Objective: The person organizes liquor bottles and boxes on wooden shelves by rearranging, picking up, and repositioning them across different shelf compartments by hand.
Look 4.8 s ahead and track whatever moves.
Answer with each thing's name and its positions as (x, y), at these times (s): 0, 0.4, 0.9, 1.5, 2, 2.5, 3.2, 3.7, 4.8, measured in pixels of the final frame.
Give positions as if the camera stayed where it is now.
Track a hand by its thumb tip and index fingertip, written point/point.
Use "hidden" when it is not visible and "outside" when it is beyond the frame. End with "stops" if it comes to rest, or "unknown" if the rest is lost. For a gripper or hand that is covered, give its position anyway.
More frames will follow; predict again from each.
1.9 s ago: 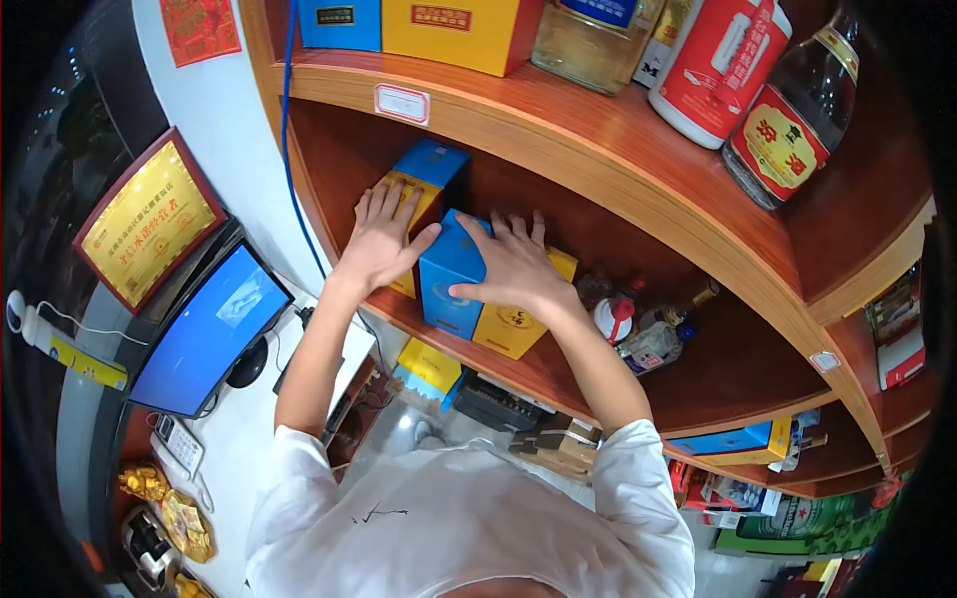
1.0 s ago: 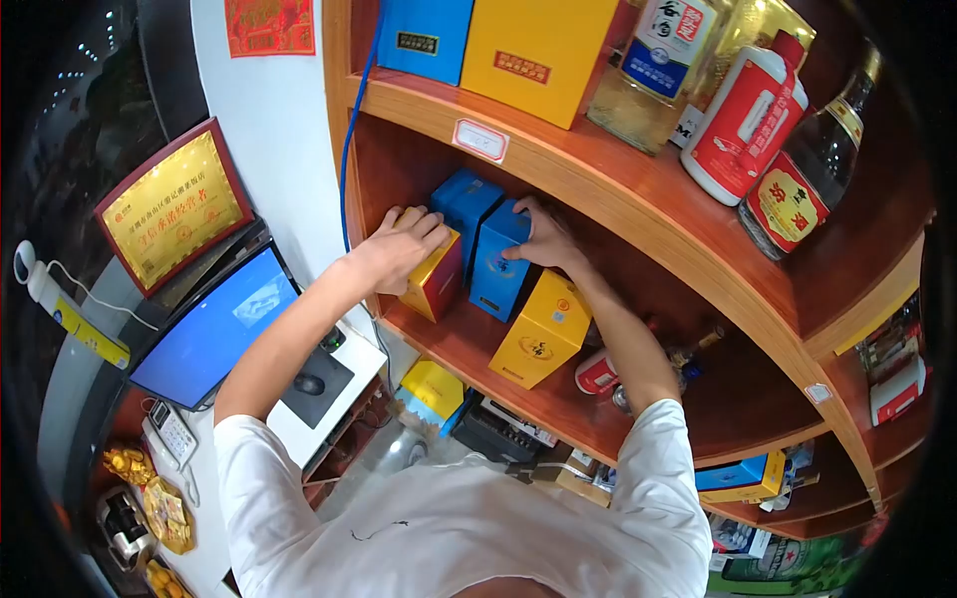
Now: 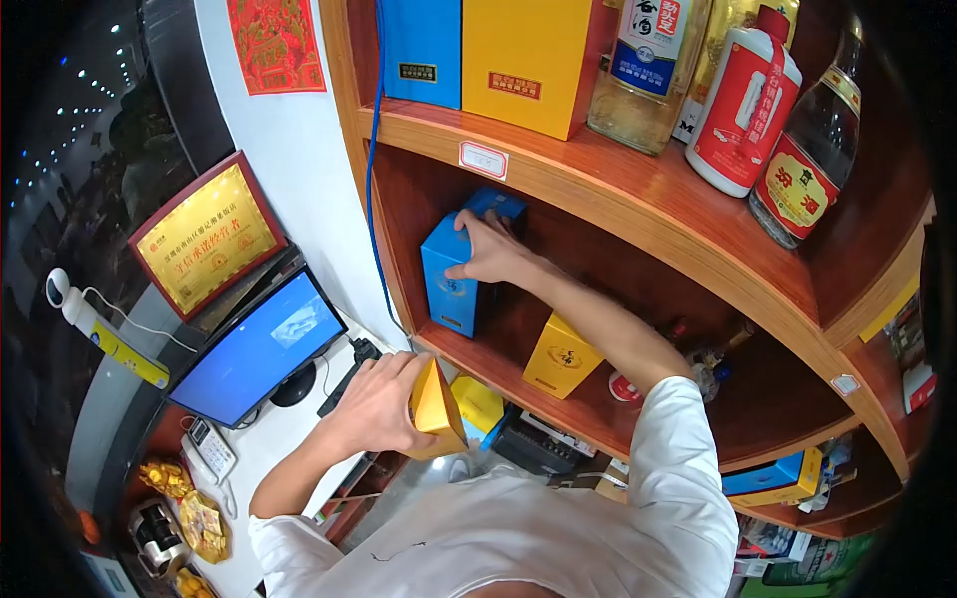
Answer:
yellow liquor box with red sides: (431, 410) (477, 373) (574, 366) (615, 337) (579, 343) (564, 377) (588, 342) stops
yellow liquor box with red sides: (564, 356) (564, 356) (601, 335) (625, 331) hidden hidden (622, 276) stops
left hand: (431, 441)/(424, 355) (462, 407)/(465, 315) (542, 387)/(585, 311) (587, 371)/(632, 312) (533, 323)/(554, 319) (544, 336)/(554, 336) (486, 397)/(489, 396) (534, 459)/(530, 457) (530, 357)/(528, 349)
right hand: (451, 277)/(461, 230) (541, 322)/(544, 260) (599, 344)/(603, 277) (643, 297)/(650, 275) (633, 348)/(635, 336) (604, 358)/(595, 352) (581, 459)/(585, 448) (568, 571)/(565, 567) (646, 422)/(642, 434)

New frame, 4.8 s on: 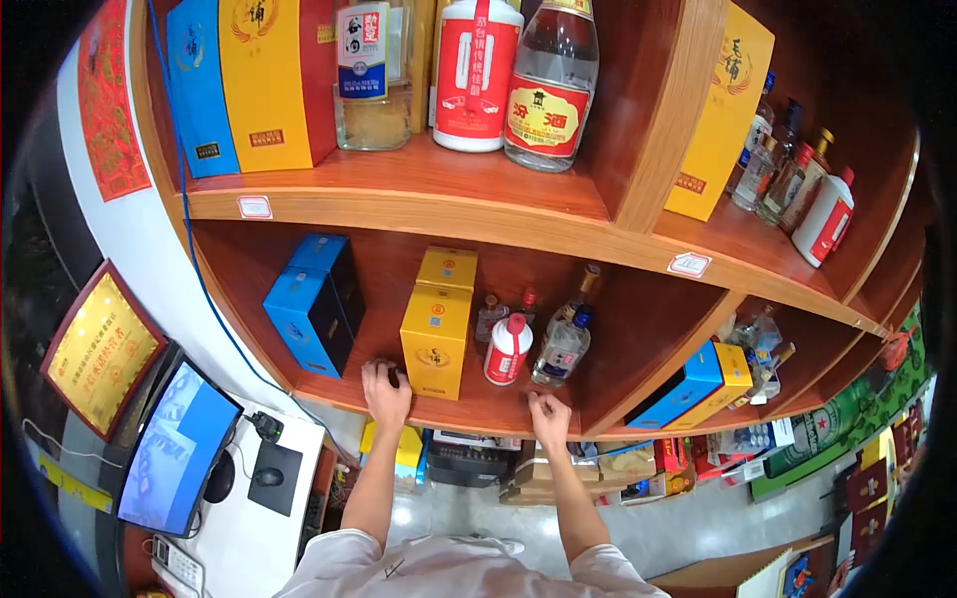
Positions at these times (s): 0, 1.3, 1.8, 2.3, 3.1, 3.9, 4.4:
yellow liquor box with red sides: (721, 117) (676, 108) (740, 184) (593, 587) (394, 395) (367, 297) (395, 292)
left hand: (397, 375)/(392, 369) (397, 385)/(398, 372) (393, 386)/(394, 372) (472, 590)/(492, 571) (354, 446)/(380, 425) (381, 388)/(359, 352) (403, 356)/(371, 316)
right hand: (532, 394)/(535, 406) (721, 60)/outside unknown

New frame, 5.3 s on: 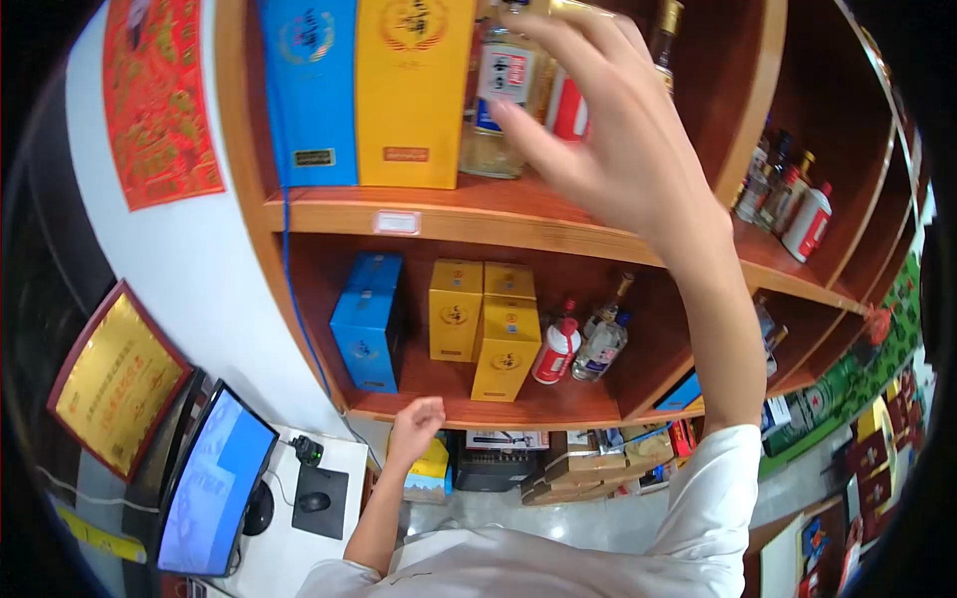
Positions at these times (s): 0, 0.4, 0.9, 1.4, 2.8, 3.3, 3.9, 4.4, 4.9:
yellow liquor box with red sides: (411, 87) (399, 123) (340, 247) (432, 371) (485, 348) stops
white liquor bottle with red label: (556, 348) (556, 348) (556, 348) (556, 348) (562, 349) (646, 452) (853, 287) (806, 222) (790, 222)
white liquor bottle with red label: (808, 223) (808, 223) (808, 223) (808, 223) (808, 223) (808, 223) (808, 223) (806, 223) (789, 213)
left hand: (441, 417)/(438, 402) (418, 460)/(414, 447) (446, 435)/(301, 381) (448, 414)/(421, 388) (445, 396)/(426, 382) (643, 485)/(640, 440) (849, 323)/(848, 271) (813, 242)/(797, 207) (800, 239)/(789, 210)
right hand: (508, 106)/(528, 24) outside (410, 376)/(479, 145) (443, 402)/(440, 344) (546, 355)/(569, 326) (664, 461)/(679, 427) (821, 421)/(846, 374) (829, 253)/(845, 232) (809, 224)/(826, 199)

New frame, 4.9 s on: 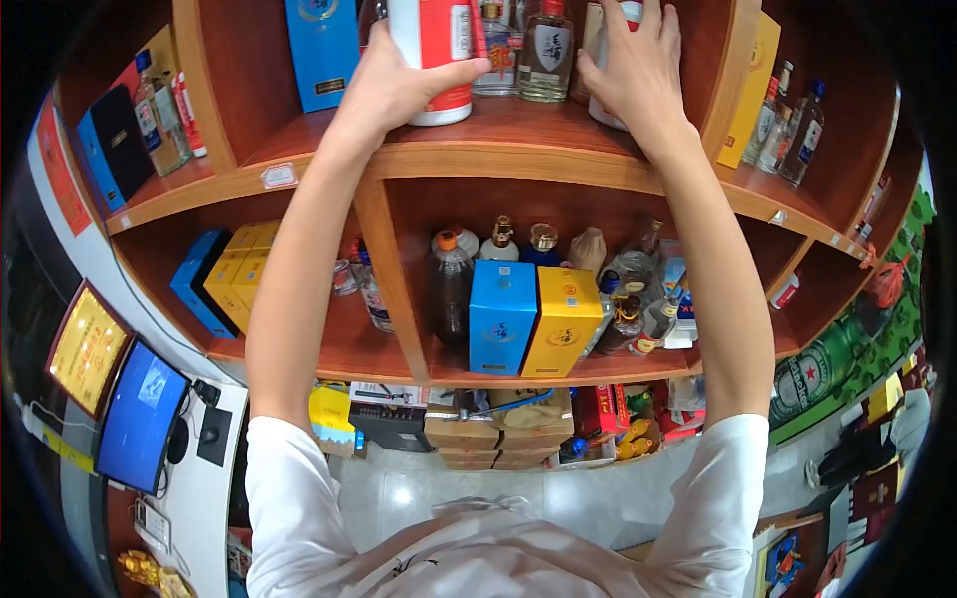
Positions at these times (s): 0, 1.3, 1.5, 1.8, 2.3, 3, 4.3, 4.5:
white liquor bottle with red label: (434, 52) (447, 46) (448, 23) (446, 23) (449, 35) (452, 51) (447, 25) (443, 21)
white liquor bottle with red label: (616, 67) (622, 60) (632, 57) (631, 61) (617, 86) (613, 95) (622, 59) (604, 63)
left hand: (490, 68)/(465, 36) (482, 78)/(409, 30) (480, 73)/(382, 26) (478, 88)/(385, 25) (470, 75)/(389, 22) (473, 72)/(408, 22) (461, 83)/(389, 16) (471, 79)/(413, 14)
right hand: (602, 53)/outside (603, 59)/outside (606, 51)/outside (603, 49)/outside (619, 62)/(618, 11) (610, 49)/(616, 8) (603, 55)/(615, 8) (600, 49)/(614, 18)

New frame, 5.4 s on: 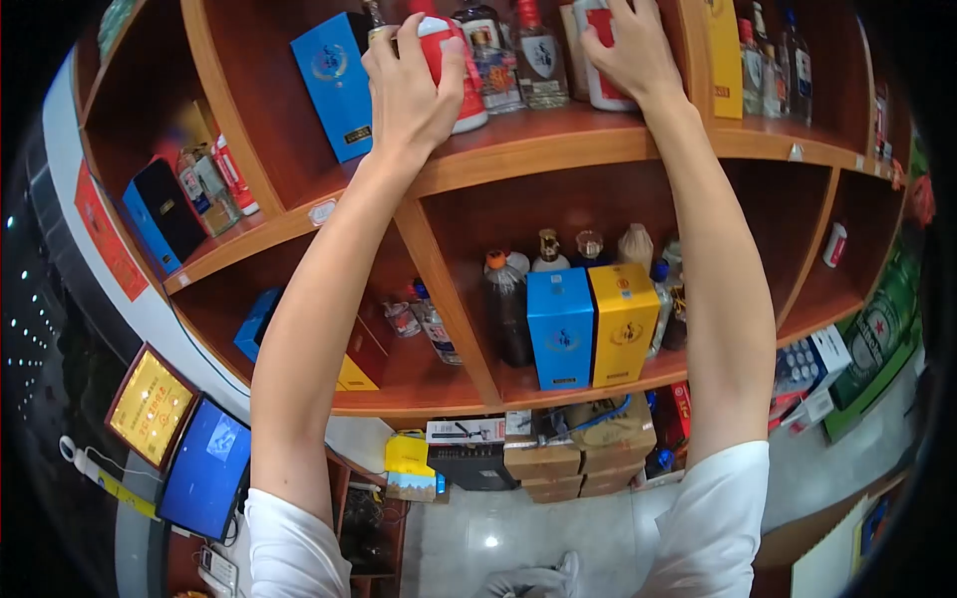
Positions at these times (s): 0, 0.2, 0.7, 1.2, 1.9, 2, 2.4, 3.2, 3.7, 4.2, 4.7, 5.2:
white liquor bottle with red label: (607, 52) (605, 50) (609, 48) (604, 46) (607, 46) (606, 48) (565, 48) hidden hidden hidden hidden hidden
clear bottle with gold cap and yellow-red label: (380, 37) (396, 89) (389, 84) (382, 84) (323, 83) (305, 92) (257, 355) (835, 358) (857, 271) (835, 250) (830, 239) (828, 245)
left hand: (453, 45)/(414, 16) (398, 22)/(366, 4) (401, 9)/outside (387, 6)/(364, 11) outside outside (134, 147)/(133, 132) (831, 334)/(825, 323) (872, 255)/(864, 241) (843, 260)/(833, 243) (833, 250)/(822, 228) (831, 256)/(817, 236)
right hand: (585, 18)/outside (587, 19)/outside (589, 17)/outside (588, 30)/outside (591, 28)/outside (591, 29)/outside (568, 29)/outside (820, 403)/(803, 375) (845, 299)/(849, 282) (833, 272)/(833, 250) (838, 236)/(844, 214) (843, 239)/(845, 222)

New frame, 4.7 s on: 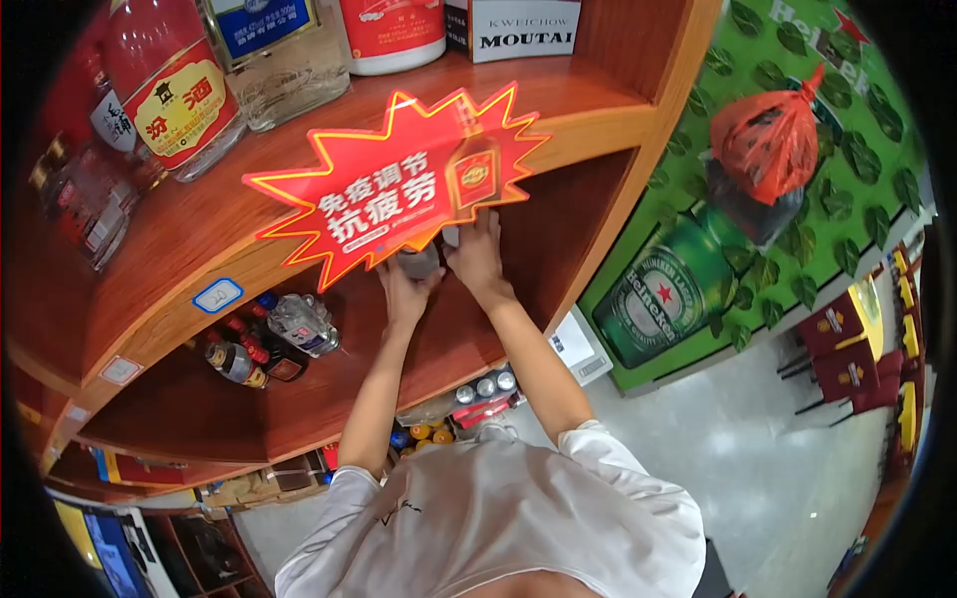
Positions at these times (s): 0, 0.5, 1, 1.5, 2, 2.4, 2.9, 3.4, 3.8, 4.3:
white liquor bottle with red label: (456, 235) (458, 258) (511, 353) (450, 446) (401, 483) (406, 493) (412, 488) (421, 494) (409, 511) (402, 533)
white liquor bottle with red label: (392, 33) (392, 33) (392, 33) outside outside outside outside outside outside (863, 290)
left hand: (438, 272)/(399, 242) (439, 279)/(399, 253) (543, 383)/(500, 312) (446, 492)/(471, 434) (379, 535)/(411, 482) (385, 543)/(424, 491) (392, 537)/(432, 485) (398, 550)/(438, 505) (386, 560)/(425, 522) (389, 586)/(411, 538)
right hand: (450, 245)/(463, 199) (443, 260)/(460, 219) (494, 375)/(494, 303) unknown

